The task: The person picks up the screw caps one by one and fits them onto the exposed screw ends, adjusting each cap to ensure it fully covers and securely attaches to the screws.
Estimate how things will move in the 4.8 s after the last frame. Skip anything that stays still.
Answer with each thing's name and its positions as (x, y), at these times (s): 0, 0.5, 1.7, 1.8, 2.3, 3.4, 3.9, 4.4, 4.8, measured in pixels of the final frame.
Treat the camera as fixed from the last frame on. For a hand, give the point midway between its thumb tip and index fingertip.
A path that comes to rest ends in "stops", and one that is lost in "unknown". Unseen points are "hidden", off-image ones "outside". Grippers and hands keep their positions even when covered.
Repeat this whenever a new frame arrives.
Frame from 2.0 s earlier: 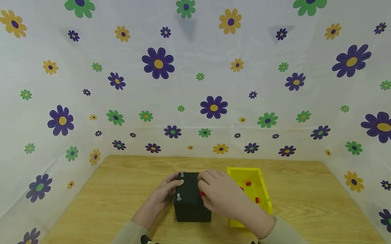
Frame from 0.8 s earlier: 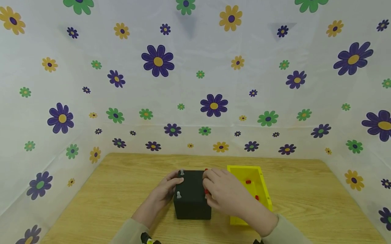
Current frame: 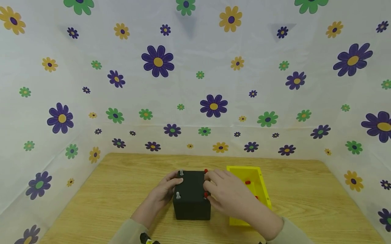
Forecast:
right hand: (200, 189) (200, 191) (202, 191) (202, 190) (205, 189) (213, 188) (216, 185) (220, 187) (222, 187)

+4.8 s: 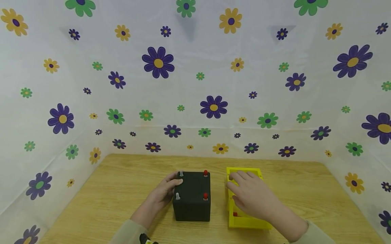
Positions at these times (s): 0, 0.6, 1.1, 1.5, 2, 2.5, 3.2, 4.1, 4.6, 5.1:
right hand: (222, 188) (225, 188) (227, 188) (229, 188) (230, 187) (232, 186) stops

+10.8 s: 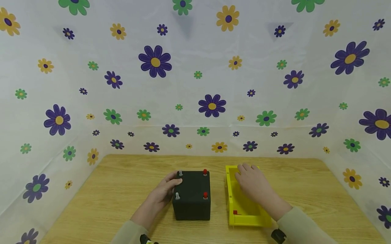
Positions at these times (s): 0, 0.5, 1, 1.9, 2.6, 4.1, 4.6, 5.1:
right hand: (232, 175) (231, 173) (229, 171) (224, 170) (219, 171) (210, 174) (206, 176) (203, 177)

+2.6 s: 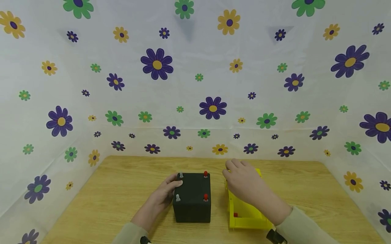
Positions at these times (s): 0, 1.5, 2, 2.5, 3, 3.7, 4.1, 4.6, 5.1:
red screw cap: hidden (218, 181) (215, 184) (211, 185) (208, 187) (202, 189) (200, 190) (197, 191) (194, 192)
right hand: (220, 173) (210, 176) (207, 177) (204, 179) (200, 181) (195, 184) (193, 185) (190, 185) (187, 185)

